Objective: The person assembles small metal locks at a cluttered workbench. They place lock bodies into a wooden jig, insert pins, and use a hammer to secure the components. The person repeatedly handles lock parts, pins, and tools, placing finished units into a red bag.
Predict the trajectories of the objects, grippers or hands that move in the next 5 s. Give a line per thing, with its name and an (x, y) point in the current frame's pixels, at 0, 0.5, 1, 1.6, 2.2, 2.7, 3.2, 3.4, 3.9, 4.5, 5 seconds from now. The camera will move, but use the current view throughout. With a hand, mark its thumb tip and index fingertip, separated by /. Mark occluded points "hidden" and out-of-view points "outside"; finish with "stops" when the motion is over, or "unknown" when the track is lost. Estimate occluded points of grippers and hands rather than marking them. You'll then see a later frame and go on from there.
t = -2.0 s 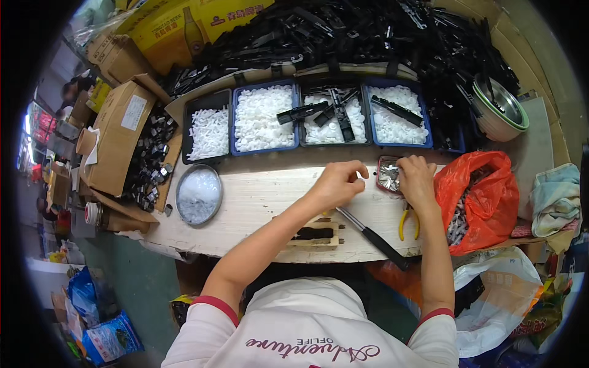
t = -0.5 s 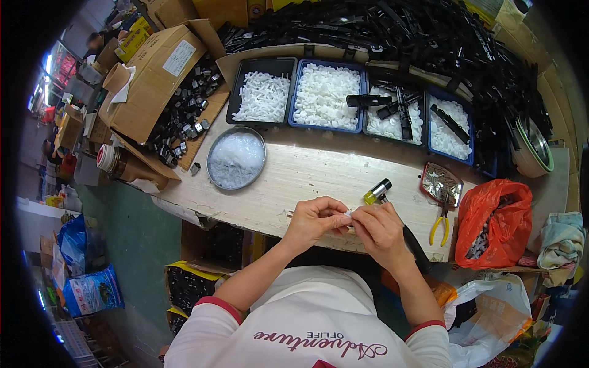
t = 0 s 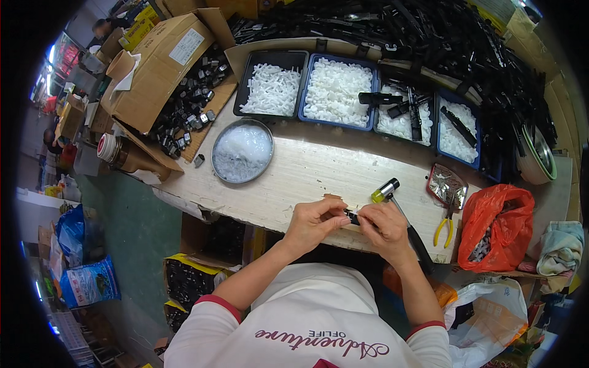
grey plastic slider: hidden hidden hidden hidden hidden hidden hidden hidden (344, 202) (368, 220) (368, 222)
left hand: (345, 220)/(345, 210) (346, 222)/(345, 218) (350, 223)/(351, 216) (325, 167)/(325, 161) (270, 70)/(271, 69) (256, 151)/(256, 146) (256, 153)/(257, 145) (287, 171)/(290, 166) (322, 192)/(326, 188) (345, 216)/(347, 200) (350, 224)/(353, 206)
right hand: (362, 220)/(362, 214) (359, 225)/(361, 221) (488, 196)/(489, 192) (495, 208)/(497, 202) (497, 211)/(503, 204) (508, 206)/(511, 202) (492, 209)/(496, 198) (388, 210)/(386, 196) (352, 211)/(351, 197) (383, 225)/(386, 225) (378, 226)/(382, 225)

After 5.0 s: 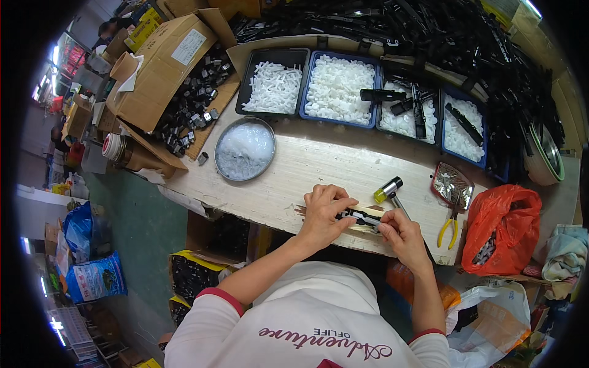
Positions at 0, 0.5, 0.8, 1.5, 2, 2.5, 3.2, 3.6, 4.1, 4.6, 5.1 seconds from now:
mallet with yellow tip and black handle: (401, 209) (401, 209) (401, 209) (401, 209) (401, 209) (401, 209) (401, 209) (401, 209) (401, 209) (409, 250) (409, 255)
black lock cover plate: hidden hidden hidden hidden hidden (475, 37) (347, 213) (343, 213) (360, 217) stops
left hand: (353, 223)/(355, 205) (352, 223)/(355, 219) (349, 224)/(351, 221) (347, 226)/(351, 223) (346, 229)/(349, 225) (347, 227)/(350, 223) (328, 222)/(327, 198) (331, 222)/(333, 203) (334, 224)/(354, 216) (330, 221)/(360, 218) (335, 218)/(361, 219)
right hand: (380, 226)/(384, 225) (382, 222)/(387, 222) (377, 221)/(386, 224) (458, 141)/(460, 140) (490, 37)/(494, 36) (471, 44)/(475, 50) (356, 227)/(358, 209) (351, 226)/(351, 206) (405, 216)/(411, 204) (401, 241)/(403, 230) (396, 245)/(403, 242)

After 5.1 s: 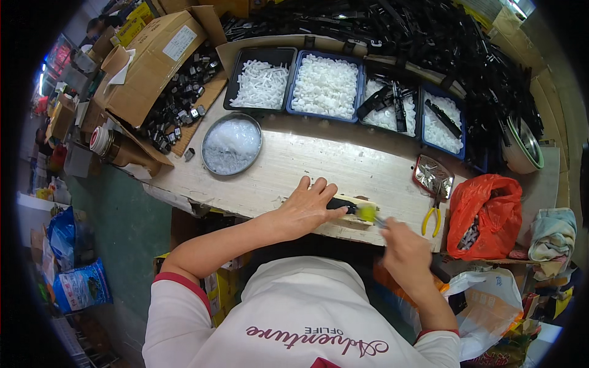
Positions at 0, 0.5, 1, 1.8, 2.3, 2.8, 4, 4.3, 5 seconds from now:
mallet with yellow tip and black handle: (398, 236) (387, 226) (371, 207) (398, 215) stops
yellow-handled pliers: (434, 211) (434, 211) (434, 211) (435, 211) (398, 221) (348, 223) (435, 205) (436, 192) hidden
black lock body: hidden hidden hidden (327, 190) (314, 205) (307, 212) hidden hidden hidden
black lock cover plate: (346, 207) (341, 206) (341, 206) (325, 190) (314, 205) (308, 213) hidden hidden hidden
small square metal cap: (189, 154) (189, 154) (189, 154) (189, 154) (189, 154) (189, 154) (189, 154) (189, 149) (272, 191)
left hand: (320, 211)/(346, 210) (315, 207)/(336, 179) (314, 214)/(306, 177) (328, 192)/(331, 166) (326, 201)/(331, 192) (324, 209)/(328, 199) (197, 166)/(191, 159) (193, 153)/(190, 148) (268, 192)/(271, 186)
right hand: (382, 232)/(389, 230) (373, 218)/(376, 207) (345, 201)/(352, 200) (429, 218)/(436, 216) (385, 225)/(394, 225) (344, 234)/(353, 226) (428, 205)/(435, 207) (432, 195)/(435, 192) (363, 139)/(355, 130)

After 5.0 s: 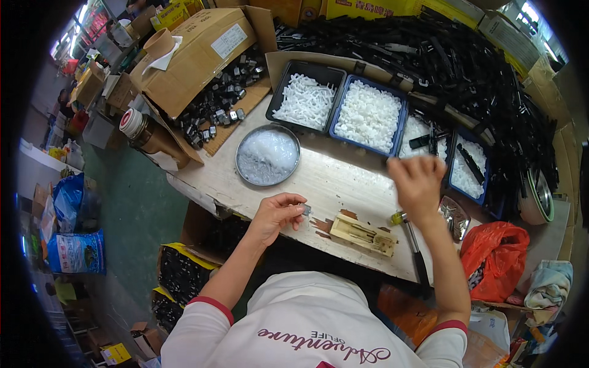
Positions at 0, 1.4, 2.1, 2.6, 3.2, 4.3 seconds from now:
small square metal cap: (306, 210) (343, 227) stops
small white plastic insert: hidden hidden hidden (362, 121) (367, 211) (364, 221)
left hand: (300, 208)/(303, 202) (351, 197)/(352, 193) (373, 127)/(366, 124) (361, 118)/(364, 115) (362, 206)/(367, 201) (359, 228)/(365, 215)
right hand: (400, 175)/(395, 165) (424, 216)/(426, 209) (449, 208)/(449, 204) (456, 202)/(456, 200) (386, 225)/(388, 221) (368, 221)/(371, 219)

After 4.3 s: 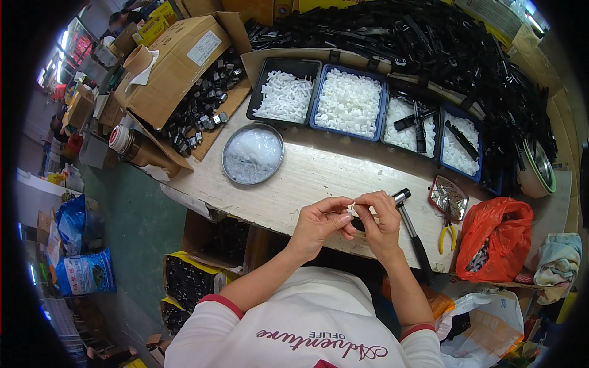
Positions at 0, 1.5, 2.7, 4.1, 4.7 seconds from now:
small white plastic insert: (352, 209) (346, 221) (346, 221) hidden hidden
left hand: (347, 216)/(352, 203) (390, 128)/(390, 128) (380, 152)/(383, 147) (343, 223)/(350, 213) (350, 225)/(350, 216)
right hand: (355, 208)/(358, 206) (436, 190)/(439, 185) (440, 187)/(440, 185) (361, 226)/(362, 221) (408, 210)/(409, 205)

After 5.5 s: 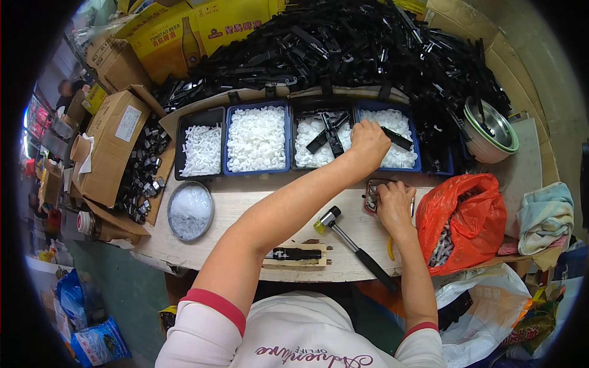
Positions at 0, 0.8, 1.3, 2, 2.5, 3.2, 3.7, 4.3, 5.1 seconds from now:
small white plastic insert: hidden (322, 228) (298, 246) (296, 246) (291, 245) hidden hidden hidden hidden
left hand: (368, 150)/(370, 144) (319, 227)/(327, 223) (294, 248)/(299, 242) (296, 251)/(295, 245) (285, 249)/(286, 243) (292, 258)/(289, 255) (297, 257)/(295, 247) (216, 144)/(212, 137) (200, 138)/(201, 128)
right hand: (382, 199)/(380, 194) (340, 219)/(340, 213) (302, 239)/(302, 233) (299, 242)/(297, 236) (301, 252)/(300, 249) (303, 257)/(302, 254) (453, 202)/(455, 197) (474, 203)/(479, 191) (490, 215)/(497, 208)

